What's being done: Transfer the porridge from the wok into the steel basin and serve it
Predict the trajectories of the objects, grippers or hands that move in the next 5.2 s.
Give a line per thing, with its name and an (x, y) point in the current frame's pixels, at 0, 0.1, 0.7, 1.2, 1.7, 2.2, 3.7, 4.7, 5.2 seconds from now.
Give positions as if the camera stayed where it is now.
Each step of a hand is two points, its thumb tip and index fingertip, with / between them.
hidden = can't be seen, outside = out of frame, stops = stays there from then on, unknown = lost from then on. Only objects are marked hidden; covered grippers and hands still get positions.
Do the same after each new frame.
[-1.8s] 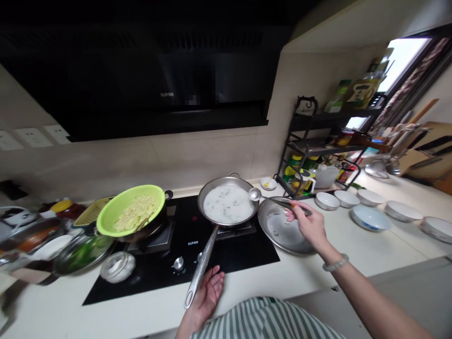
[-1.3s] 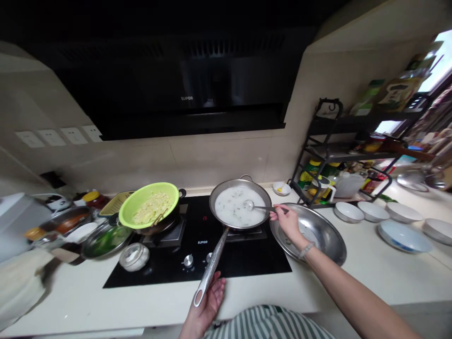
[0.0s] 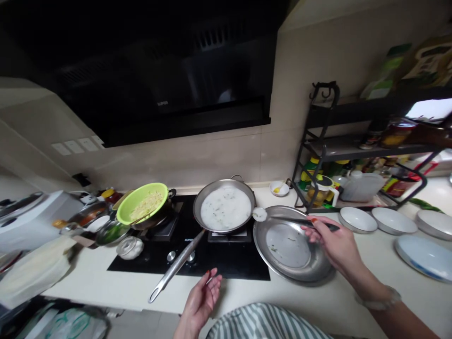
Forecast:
steel ladle with dark handle: (291, 220) (303, 228) (305, 253) (296, 251) (298, 247) (254, 217) (255, 214) (292, 251) (302, 249)
left hand: (212, 273)/(215, 270) (214, 273)/(217, 271) (214, 266)/(219, 264) (210, 267)/(215, 264) (213, 266)/(217, 265) (204, 271)/(209, 269) (203, 267)/(207, 266) (209, 265)/(213, 264) (208, 267)/(212, 265)
right hand: (311, 218)/(308, 218) (320, 228)/(318, 227) (324, 257)/(322, 255) (313, 277)/(299, 266) (321, 283)/(305, 270) (266, 222)/(263, 219) (272, 213)/(271, 212) (321, 275)/(320, 270) (322, 262)/(322, 258)

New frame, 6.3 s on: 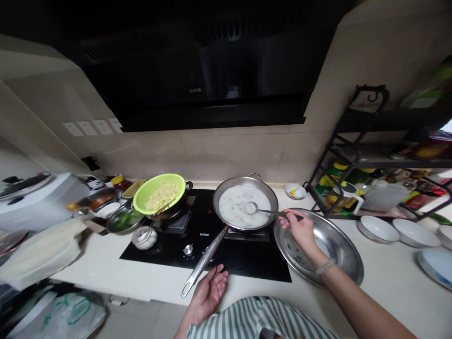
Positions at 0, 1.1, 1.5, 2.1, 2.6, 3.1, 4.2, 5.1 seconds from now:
steel ladle with dark handle: (271, 212) (287, 218) (329, 236) (335, 233) (273, 223) (276, 222) (341, 251) (268, 218)
left hand: (217, 268)/(222, 267) (223, 265)/(226, 264) (210, 256)/(215, 249) (221, 242)/(224, 241) (224, 245)/(221, 243) (218, 240)/(221, 230) (212, 245)/(221, 227) (213, 249)/(222, 227)
right hand: (285, 211)/(284, 211) (306, 220)/(306, 219) (353, 242)/(351, 240) (351, 251)/(346, 243) (285, 224)/(282, 223) (292, 221)/(292, 220) (359, 264)/(354, 259) (278, 221)/(274, 219)

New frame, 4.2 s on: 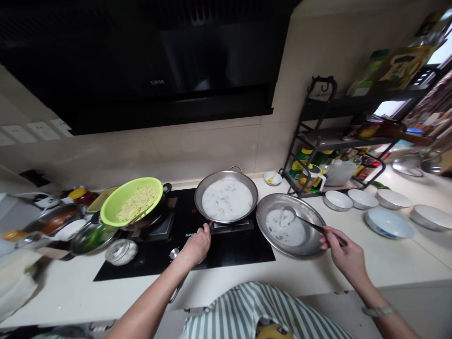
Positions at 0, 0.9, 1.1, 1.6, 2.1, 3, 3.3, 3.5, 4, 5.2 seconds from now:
steel ladle with dark handle: (311, 224) (249, 207) (248, 208) (258, 208) (261, 208) (306, 225) (302, 207) (273, 202) (261, 206) (303, 211)
right hand: (324, 232)/(321, 228) (257, 208)/(255, 207) (259, 204)/(258, 205) (271, 205)/(271, 204) (275, 205)/(276, 205) (319, 239)/(314, 233) (318, 221)/(312, 215) (289, 210)/(282, 205) (271, 202)/(269, 203) (320, 215)/(321, 213)

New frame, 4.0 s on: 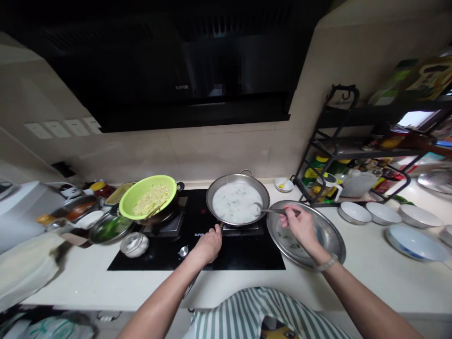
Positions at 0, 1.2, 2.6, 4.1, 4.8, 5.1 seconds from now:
steel ladle with dark handle: (274, 211) (319, 220) (273, 212) (319, 218) (328, 227) (280, 209)
right hand: (285, 209)/(282, 208) (338, 226)/(339, 224) (287, 210)/(285, 211) (333, 220)/(333, 218) (341, 242)/(335, 236) (293, 214)/(290, 211)

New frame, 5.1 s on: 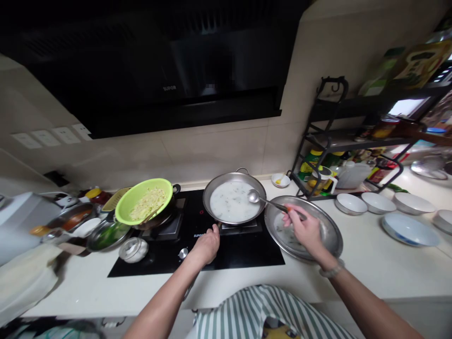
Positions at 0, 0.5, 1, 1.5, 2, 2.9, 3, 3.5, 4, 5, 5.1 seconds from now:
steel ladle with dark handle: (275, 205) (261, 207) (270, 208) (277, 209) (319, 218) (284, 207) (280, 206) (265, 207) (269, 209) (295, 209) (305, 211)
right hand: (288, 209)/(285, 206) (272, 204)/(272, 204) (283, 207)/(284, 206) (292, 208)/(293, 207) (334, 221)/(335, 219) unknown

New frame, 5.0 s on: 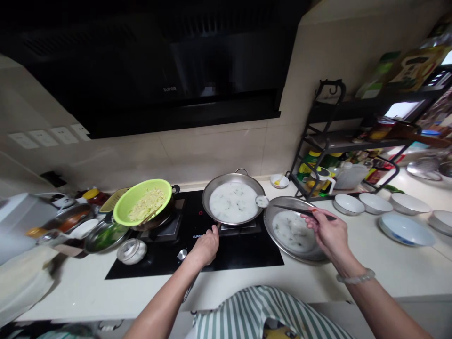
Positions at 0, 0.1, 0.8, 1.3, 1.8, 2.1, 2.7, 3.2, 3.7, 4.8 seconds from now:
steel ladle with dark handle: (294, 209) (304, 211) (318, 228) (278, 209) (258, 208) (265, 209) (271, 210) (290, 209) (317, 227) (262, 207)
right hand: (310, 210)/(310, 210) (320, 213)/(320, 213) (335, 246)/(331, 239) (295, 211)/(292, 210) (269, 206)/(267, 206) (278, 207)/(278, 206) (285, 208)/(284, 208) (306, 210)/(307, 210) (329, 240)/(326, 235) (273, 206)/(272, 206)

